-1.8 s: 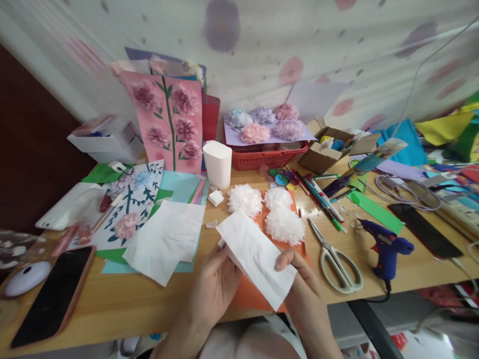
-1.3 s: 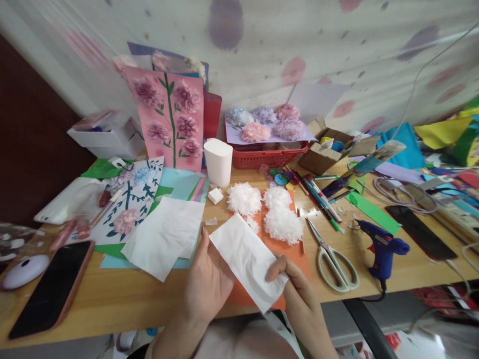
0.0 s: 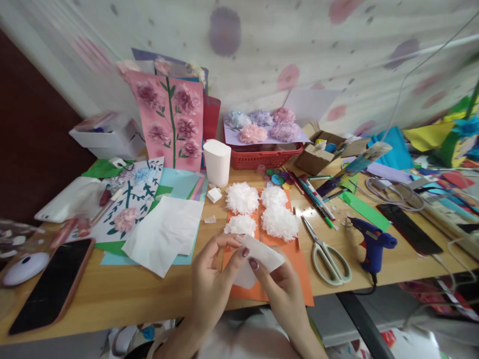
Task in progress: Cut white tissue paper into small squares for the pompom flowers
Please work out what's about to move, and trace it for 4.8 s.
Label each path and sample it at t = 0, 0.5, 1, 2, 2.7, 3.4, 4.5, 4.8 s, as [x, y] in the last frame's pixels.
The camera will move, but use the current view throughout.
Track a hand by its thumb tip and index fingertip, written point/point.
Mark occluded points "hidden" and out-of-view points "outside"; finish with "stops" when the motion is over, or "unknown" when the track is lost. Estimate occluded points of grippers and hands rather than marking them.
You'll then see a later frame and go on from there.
folded white tissue paper: [254, 259] [255, 262] [256, 263] [253, 270] [257, 272] [258, 275] [253, 277] [254, 263]
left hand: [243, 246]/[238, 249] [248, 245]/[241, 249] [250, 245]/[240, 254] [252, 249]/[239, 244] [253, 253]/[246, 244] [255, 254]/[251, 250] [244, 244]/[234, 234] [239, 233]/[235, 225]
right hand: [254, 258]/[249, 255] [252, 260]/[253, 260] [266, 261]/[273, 247] [264, 264]/[258, 267] [264, 265]/[261, 271] [266, 268]/[264, 277] [276, 252]/[269, 259] [255, 253]/[255, 257]

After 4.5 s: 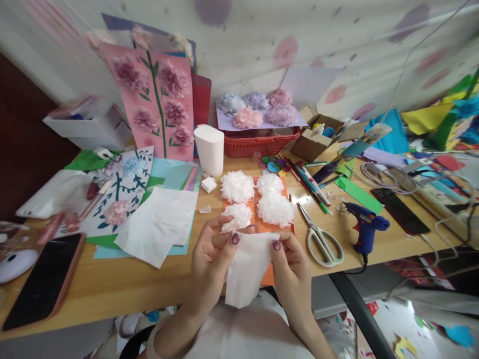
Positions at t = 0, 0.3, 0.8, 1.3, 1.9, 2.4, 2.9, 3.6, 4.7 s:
folded white tissue paper: [249, 264] [249, 250] [248, 249] [253, 244] [258, 254] [259, 258] [256, 256] [248, 232] [237, 228]
left hand: [238, 232]/[229, 222] [234, 222]/[230, 214] [227, 214]/[224, 207] [246, 240]/[242, 236] [248, 249]/[244, 232] [248, 255]/[241, 240] [247, 251]/[248, 224] [242, 243]/[236, 208] [227, 230]/[223, 207]
right hand: [271, 239]/[264, 246] [250, 241]/[250, 244] [259, 230]/[256, 250] [266, 228]/[253, 235] [276, 219]/[273, 240] [282, 216]/[282, 242] [280, 218]/[278, 243] [264, 229]/[257, 237] [327, 247]/[322, 242]

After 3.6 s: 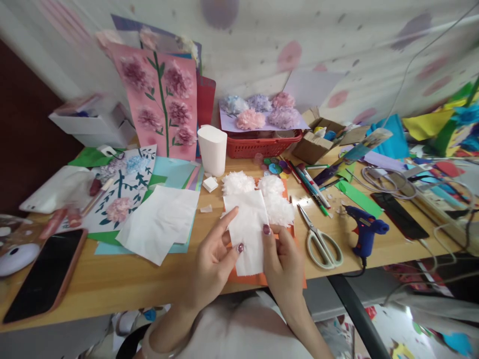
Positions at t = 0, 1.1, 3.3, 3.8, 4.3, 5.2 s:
folded white tissue paper: [249, 231] [238, 228] [237, 217] [237, 214] [234, 210] [244, 218]
scissors with pale green handles: [316, 235] [315, 236] [289, 264] [288, 263] [288, 265] [293, 263]
left hand: [243, 242]/[237, 208] [228, 229]/[224, 207] [238, 233]/[225, 200] [240, 232]/[216, 191] [240, 231]/[212, 187] [245, 236]/[225, 192]
right hand: [264, 230]/[257, 238] [326, 249]/[322, 244] [296, 259]/[255, 269] [294, 259]/[262, 273] [290, 260]/[260, 272] [295, 251]/[249, 279]

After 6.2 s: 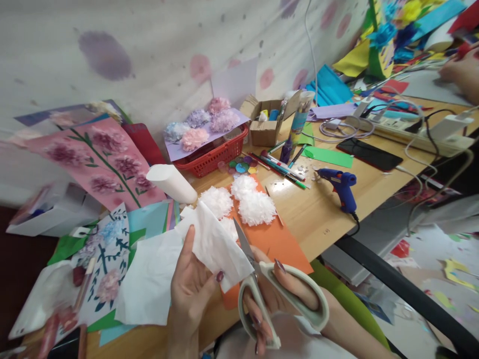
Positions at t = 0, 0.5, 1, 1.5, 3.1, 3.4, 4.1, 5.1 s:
folded white tissue paper: [216, 244] [216, 245] [214, 244] [222, 247] [232, 255] [231, 256] [236, 254] [219, 240]
scissors with pale green handles: [261, 273] [263, 272] [259, 269] [262, 269] [265, 263] [265, 262] [266, 258] [306, 209]
left hand: [219, 266]/[190, 227] [219, 266]/[188, 228] [218, 264]/[185, 227] [224, 270]/[192, 228] [232, 278]/[207, 233] [232, 280]/[207, 236] [235, 277]/[211, 234] [213, 254]/[207, 232]
right hand: [274, 260]/[228, 290] [274, 259]/[236, 261] [266, 262]/[244, 260] [274, 260]/[236, 256] [275, 247]/[234, 242] [273, 247]/[231, 250] [272, 244]/[240, 238] [314, 214]/[310, 211]

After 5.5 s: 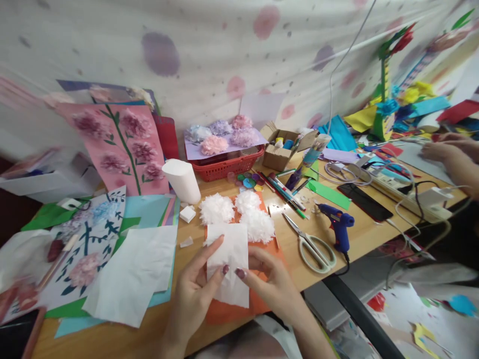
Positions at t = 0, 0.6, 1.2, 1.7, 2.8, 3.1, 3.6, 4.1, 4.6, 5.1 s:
folded white tissue paper: [228, 262] [231, 269] [237, 263] [236, 256] [235, 256] [235, 257] [236, 257] [234, 253] [235, 241] [231, 243]
left hand: [225, 262]/[221, 239] [220, 247]/[216, 227] [227, 259]/[228, 250] [216, 250]/[222, 243] [226, 254]/[231, 243] [229, 254]/[233, 243] [229, 255]/[233, 242] [224, 253]/[229, 240] [221, 256]/[202, 231] [221, 256]/[218, 246]
right hand: [239, 266]/[230, 252] [231, 268]/[219, 258] [249, 259]/[235, 249] [254, 260]/[235, 247] [256, 260]/[238, 239] [259, 262]/[238, 242] [258, 262]/[236, 245] [259, 259]/[253, 234] [230, 262]/[226, 268] [237, 268]/[235, 273]

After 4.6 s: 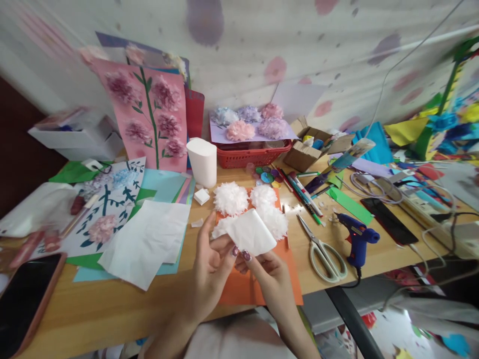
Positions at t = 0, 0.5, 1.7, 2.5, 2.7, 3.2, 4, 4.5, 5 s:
folded white tissue paper: [251, 233] [245, 234] [218, 221] [237, 239] [237, 243] [241, 247] [235, 244] [237, 246] [241, 255]
scissors with pale green handles: [317, 248] [317, 248] hidden [293, 281] [293, 281] [288, 284] [281, 289] [277, 286] [274, 287]
left hand: [236, 245]/[218, 216] [235, 244]/[232, 234] [210, 235]/[208, 221] [236, 251]/[222, 236] [234, 251]/[219, 232] [235, 253]/[215, 225] [229, 248]/[212, 221] [228, 249]/[214, 223] [231, 257]/[218, 227]
right hand: [243, 252]/[236, 257] [248, 259]/[244, 264] unknown

